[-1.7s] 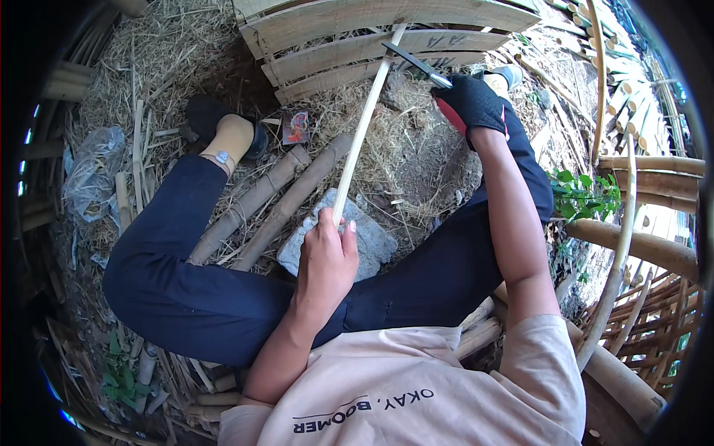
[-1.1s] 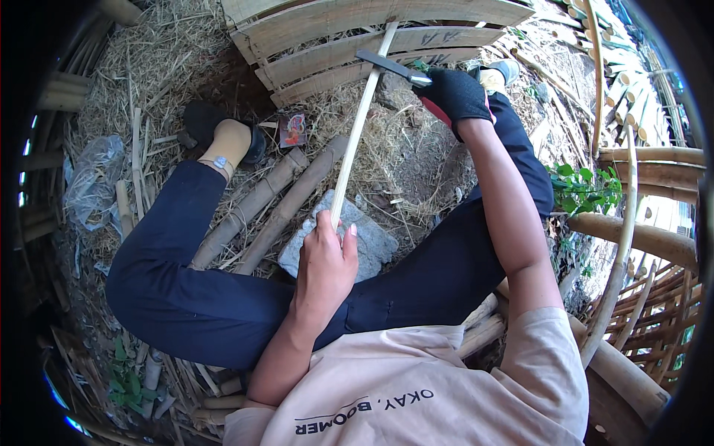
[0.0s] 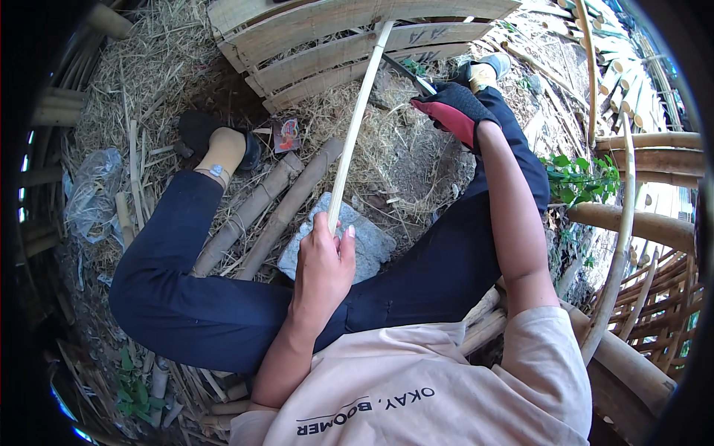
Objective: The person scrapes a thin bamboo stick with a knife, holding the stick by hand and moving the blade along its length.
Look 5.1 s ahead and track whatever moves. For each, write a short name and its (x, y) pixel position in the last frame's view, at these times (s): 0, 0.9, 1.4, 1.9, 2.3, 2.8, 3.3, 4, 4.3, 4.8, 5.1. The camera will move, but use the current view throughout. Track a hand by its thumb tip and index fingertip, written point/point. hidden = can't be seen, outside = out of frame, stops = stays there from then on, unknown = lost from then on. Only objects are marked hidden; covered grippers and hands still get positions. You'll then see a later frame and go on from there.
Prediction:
metal knife: (417, 80) (425, 84) (421, 72) (437, 69) (445, 65) (399, 89) (364, 149) (370, 141) (385, 114) (365, 168) (375, 115)
left hand: (349, 228)/(336, 225) (348, 229)/(334, 225) (347, 230)/(334, 227) (354, 233)/(339, 227) (356, 237)/(341, 229) (357, 237)/(342, 229) (334, 224)/(328, 224) (333, 223)/(330, 224) (334, 222)/(332, 224) (332, 224)/(329, 225) (327, 221)/(326, 225)
right hand: (412, 104)/(431, 112) (423, 110)/(435, 100) (418, 93)/(431, 86) (428, 86)/(444, 83) (438, 85)/(454, 90) (406, 110)/(414, 91) (379, 165)/(389, 150) (399, 138)/(398, 136) (408, 116)/(405, 114) (389, 157)/(389, 155) (400, 121)/(400, 117)

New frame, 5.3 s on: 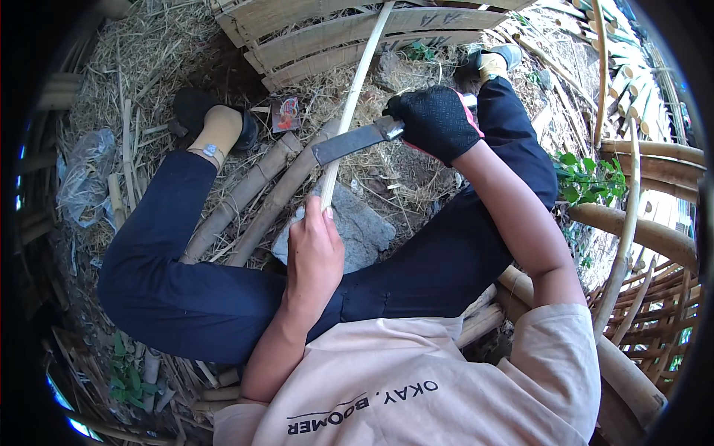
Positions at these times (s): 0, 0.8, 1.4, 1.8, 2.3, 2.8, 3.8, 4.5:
thin bamboo stick: (345, 124) (338, 127) (334, 127) (341, 141) (326, 178) (329, 177) (333, 175) (341, 172)
metal knife: (375, 132) (378, 93) (364, 129) (387, 64) (378, 96) hidden hidden (407, 60)
left hand: (327, 207)/(325, 210) (324, 218)/(321, 218) (321, 235)/(317, 227) (328, 246)/(326, 241) (317, 269)/(316, 269) (312, 271)/(312, 269) (318, 271)/(314, 267) (321, 272)/(318, 270)
right hand: (401, 117)/(399, 112) (407, 92)/(409, 88) (398, 99)/(394, 95) (407, 88)/(405, 83) (411, 84)/(407, 80) (427, 53)/(428, 48) (447, 45)/(450, 43) (452, 52)/(456, 51)

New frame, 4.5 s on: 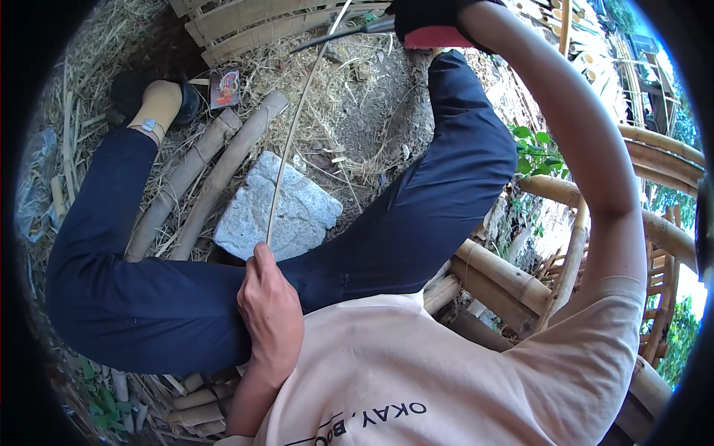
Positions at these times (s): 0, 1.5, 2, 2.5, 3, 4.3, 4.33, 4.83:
thin bamboo stick: (287, 145) (272, 140) (278, 140) (275, 141) (286, 134) (278, 134) (278, 132) (265, 145)
metal knife: (365, 28) (332, 52) (342, 66) (351, 58) (321, 90) (326, 72) (329, 66) (388, 29)
left hand: (270, 257)/(267, 255) (267, 200)/(275, 211) (270, 212)/(278, 222) (266, 210)/(267, 215) (274, 208)/(281, 234) (266, 218)/(272, 245) (265, 221)/(271, 247) (256, 227)/(267, 251)
right hand: (416, 21)/(419, 21) (357, 69)/(354, 66) (374, 66)/(371, 61) (364, 77)/(372, 61) (336, 106)/(348, 91) (352, 86)/(352, 80) (354, 82)/(353, 77) (396, 48)/(398, 44)

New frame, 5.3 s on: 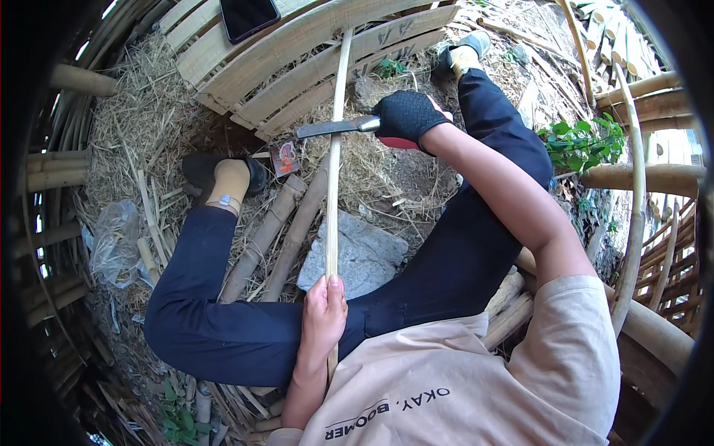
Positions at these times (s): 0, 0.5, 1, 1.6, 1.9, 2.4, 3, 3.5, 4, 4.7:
thin bamboo stick: (332, 196) (328, 199) (312, 211) (315, 216) (310, 227) (321, 204) (315, 217) (330, 196) (323, 205) (327, 196)
metal knife: (357, 124) (367, 93) (355, 125) (351, 104) (399, 73) (346, 133) (363, 96) (349, 141) (360, 91) (354, 139)
left hand: (333, 275)/(342, 292) (329, 289)/(339, 307) (316, 310)/(325, 331) (325, 325)/(333, 345) (319, 347)/(329, 364) (323, 290)/(334, 314) (321, 328)/(332, 348) (329, 260)/(339, 285) (325, 311)/(335, 333) (322, 233)/(335, 257)
right hand: (381, 131)/(381, 127) (391, 95)/(389, 90) (375, 131)/(378, 122) (379, 106)/(377, 101) (409, 87)/(412, 81) (376, 134)/(374, 131) (385, 105)/(385, 100) (379, 143)/(381, 140) (390, 97)/(391, 95) (377, 144)/(376, 141)

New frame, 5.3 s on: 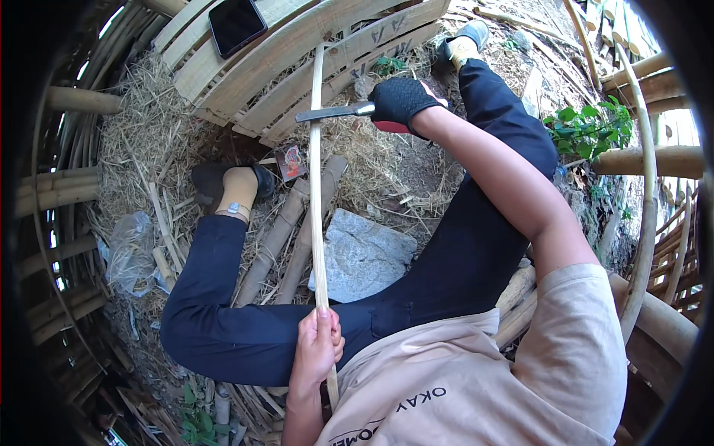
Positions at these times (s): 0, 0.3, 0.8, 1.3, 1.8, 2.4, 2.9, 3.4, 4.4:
thin bamboo stick: (316, 214) (312, 221) (318, 207) (316, 211) (314, 213) (316, 211) (314, 223) (324, 216) (327, 205)
metal knife: (351, 109) (351, 111) (345, 156) (341, 168) (347, 138) (335, 173) (334, 193) (370, 92) (352, 126)
left hand: (321, 305)/(335, 328) (316, 320)/(334, 338) (321, 244)/(336, 266) (323, 266)/(338, 286) (321, 286)/(338, 305) (317, 236)/(332, 259) (318, 269)/(333, 292) (327, 318)/(341, 339) (327, 238)/(338, 265)
right hand: (380, 112)/(382, 108) (378, 120)/(380, 115) (375, 153)/(373, 151) (371, 159)/(367, 155) (376, 141)/(375, 137) (368, 167)/(366, 164) (365, 181)/(361, 174) (391, 103)/(392, 97) (379, 135)/(377, 129)

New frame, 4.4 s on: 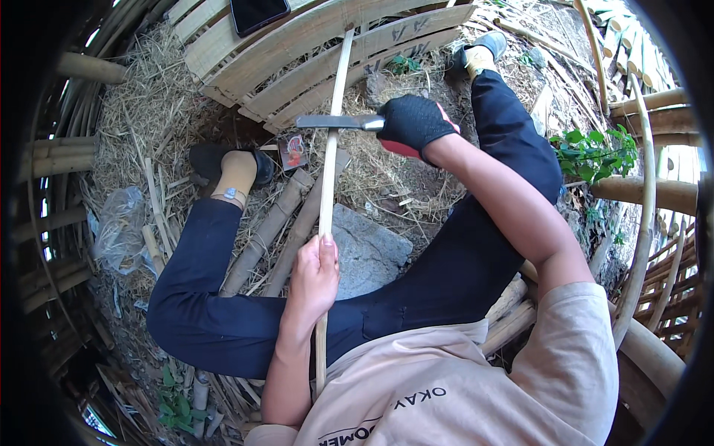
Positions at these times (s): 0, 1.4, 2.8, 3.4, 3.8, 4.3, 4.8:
metal knife: (359, 123) (395, 96) (452, 80) (449, 94) (377, 86) (345, 185) (341, 198)
left hand: (323, 235)/(332, 263) (332, 267)/(336, 293) (327, 238)/(333, 261) (330, 239)/(335, 261) (327, 240)/(334, 262) (329, 243)/(329, 250) (330, 244)/(329, 246)
right hand: (386, 135)/(384, 129) (414, 105)/(416, 104) (443, 52)/(441, 75) (444, 66)/(441, 79) (367, 128)/(378, 129) (374, 185)/(376, 174) (370, 195)/(374, 183)

